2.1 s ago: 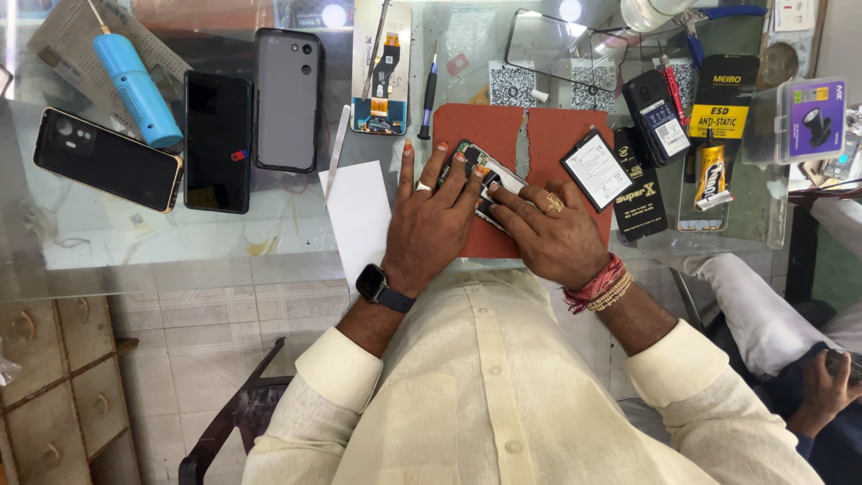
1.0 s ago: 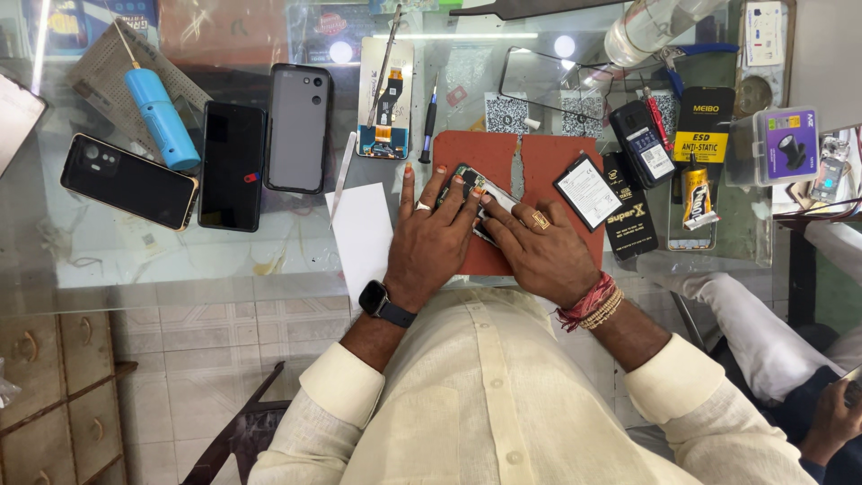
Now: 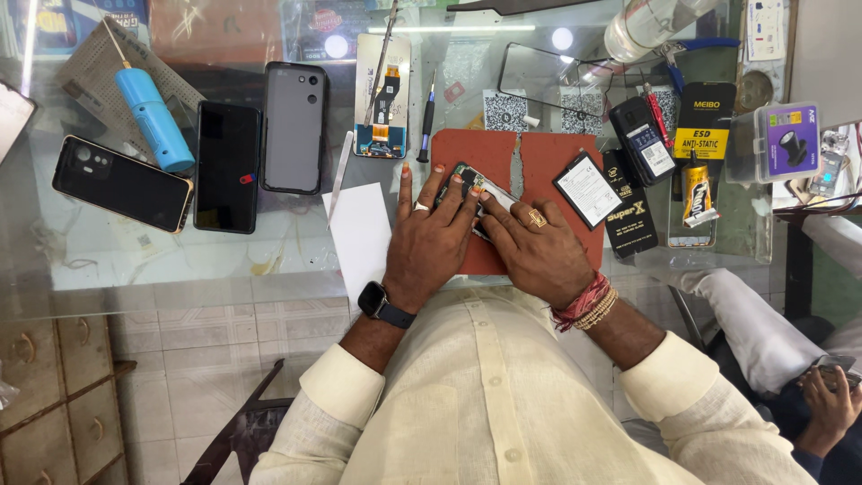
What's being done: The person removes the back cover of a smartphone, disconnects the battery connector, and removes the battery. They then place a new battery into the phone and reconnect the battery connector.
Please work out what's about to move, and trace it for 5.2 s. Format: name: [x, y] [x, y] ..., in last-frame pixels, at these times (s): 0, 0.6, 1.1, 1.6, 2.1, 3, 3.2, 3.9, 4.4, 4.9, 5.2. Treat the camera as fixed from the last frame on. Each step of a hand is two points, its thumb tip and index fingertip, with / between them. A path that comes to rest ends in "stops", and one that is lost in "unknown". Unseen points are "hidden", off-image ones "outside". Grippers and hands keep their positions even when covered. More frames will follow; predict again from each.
left hand: [472, 220]/[474, 191] [470, 221]/[474, 192] [470, 219]/[473, 193] [470, 218]/[473, 192] [494, 214]/[476, 192] [496, 219]/[475, 195] [497, 217]/[475, 193] [497, 219]/[476, 196] [490, 216]/[474, 193] [494, 220]/[473, 192] [496, 221]/[474, 194]
right hand: [499, 238]/[490, 212] [501, 239]/[491, 213] [489, 245]/[490, 210] [496, 235]/[487, 195] [509, 215]/[503, 191] [540, 246]/[525, 236] [532, 252]/[518, 237] [527, 253]/[510, 227] [523, 257]/[502, 230] [523, 261]/[507, 234] [523, 261]/[509, 235]

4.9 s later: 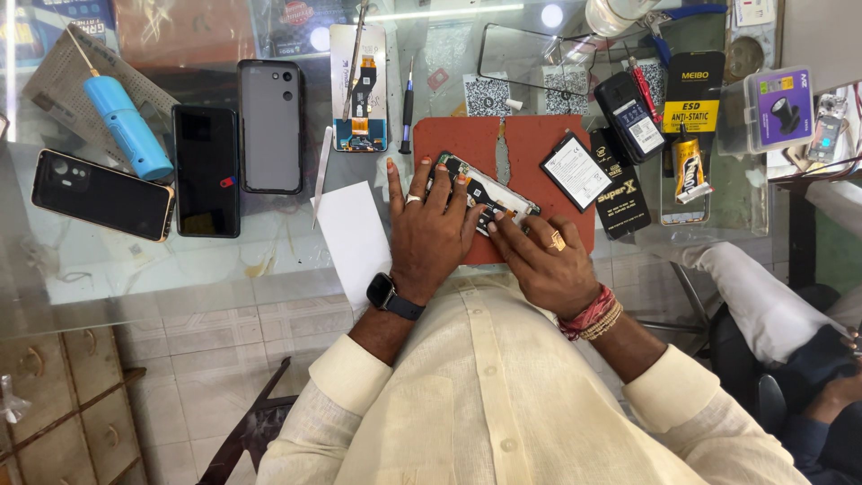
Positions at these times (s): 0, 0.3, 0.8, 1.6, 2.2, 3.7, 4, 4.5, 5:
right hand: [512, 247]/[495, 221] [513, 248]/[498, 222] [511, 250]/[498, 223] [512, 251]/[499, 223] [512, 253]/[498, 224] [518, 241]/[509, 208] [520, 241]/[504, 207] [515, 226]/[497, 203] [511, 229]/[491, 198]

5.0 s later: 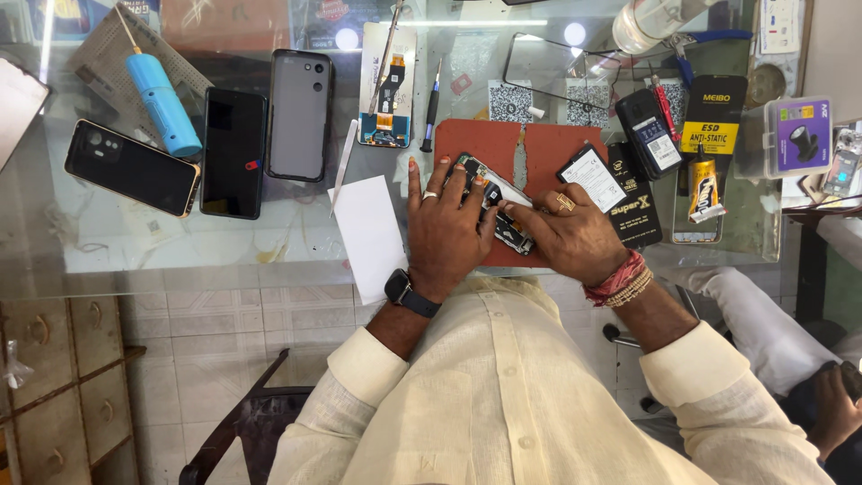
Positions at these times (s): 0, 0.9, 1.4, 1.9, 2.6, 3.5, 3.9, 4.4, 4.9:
right hand: [524, 235]/[507, 202] [522, 236]/[504, 213] [517, 230]/[498, 197] [516, 224]/[494, 190] [515, 223]/[492, 185] [512, 223]/[492, 183] stops

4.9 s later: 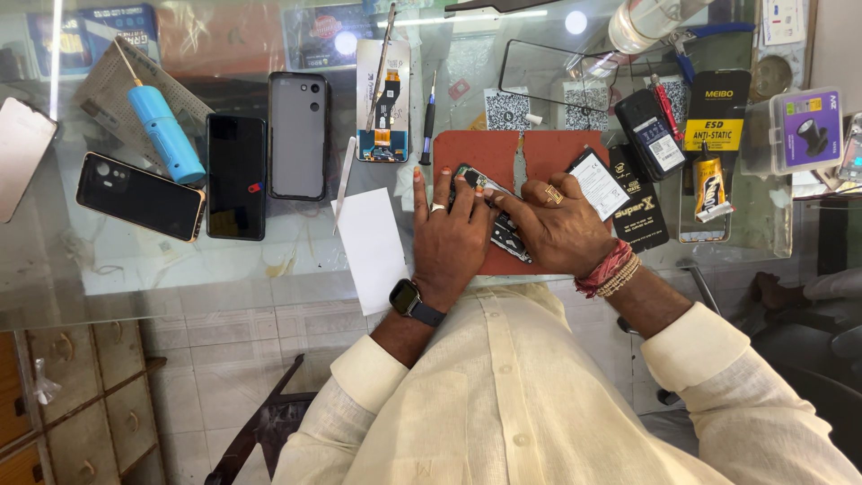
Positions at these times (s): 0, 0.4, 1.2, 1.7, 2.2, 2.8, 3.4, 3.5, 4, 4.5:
left hand: [491, 208]/[478, 193] [496, 210]/[480, 193] [495, 209]/[477, 186] [490, 207]/[477, 190] [483, 211]/[478, 195] [485, 211]/[478, 191] [478, 211]/[479, 192] [478, 211]/[479, 191] [482, 212]/[474, 184] [473, 212]/[472, 182]
right hand: [514, 223]/[495, 191] [513, 220]/[494, 187] [503, 252]/[498, 196] [509, 267]/[516, 217] [505, 273]/[511, 219] [500, 266]/[508, 214] [489, 266]/[494, 200] [488, 267]/[494, 200] [485, 258]/[495, 193] [480, 251]/[486, 187]

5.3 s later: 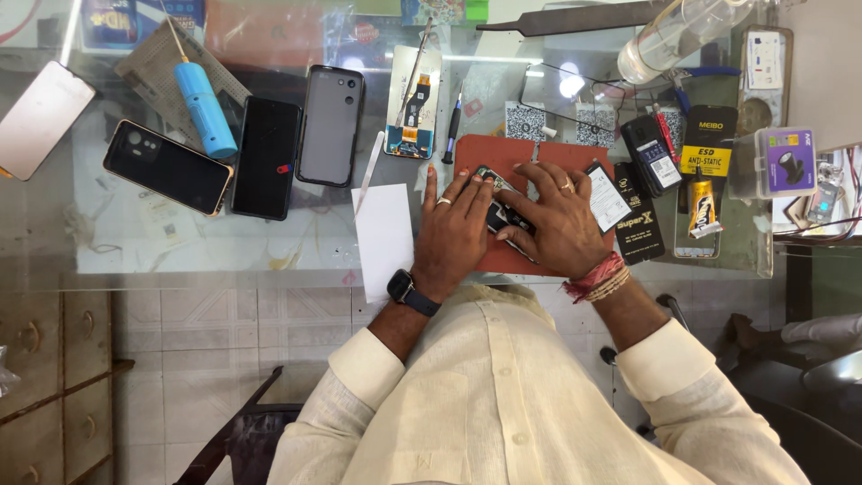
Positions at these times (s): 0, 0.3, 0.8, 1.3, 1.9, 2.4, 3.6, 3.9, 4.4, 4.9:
black phone battery with white label: [603, 198] [603, 198] [603, 198] [603, 198] [603, 198] [603, 198] [603, 198] [599, 196] [602, 199] [527, 224]
right hand: [501, 236]/[499, 192] [515, 227]/[524, 185] [515, 244]/[514, 204] [510, 249]/[506, 207] [505, 249]/[502, 198] [498, 249]/[501, 199] [504, 267]/[502, 199] [568, 225]/[604, 176] [593, 227]/[621, 186] [526, 252]/[530, 227]

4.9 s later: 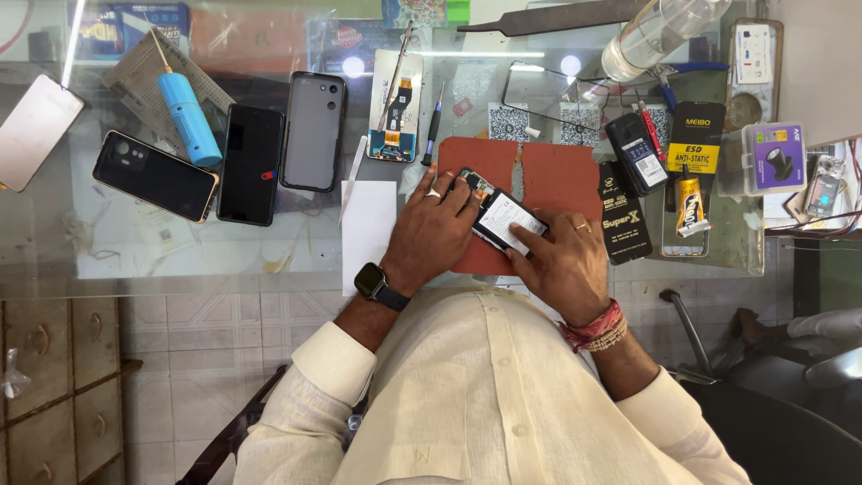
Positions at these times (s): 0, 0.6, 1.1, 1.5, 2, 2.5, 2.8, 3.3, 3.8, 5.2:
right hand: [512, 253]/[515, 228] [501, 251]/[498, 224] [498, 251]/[498, 229] [494, 260]/[498, 228] [480, 267]/[488, 227] [486, 271]/[499, 243] [490, 270]/[497, 241] [479, 262]/[488, 228] [476, 257]/[488, 220] [485, 222]/[484, 192]

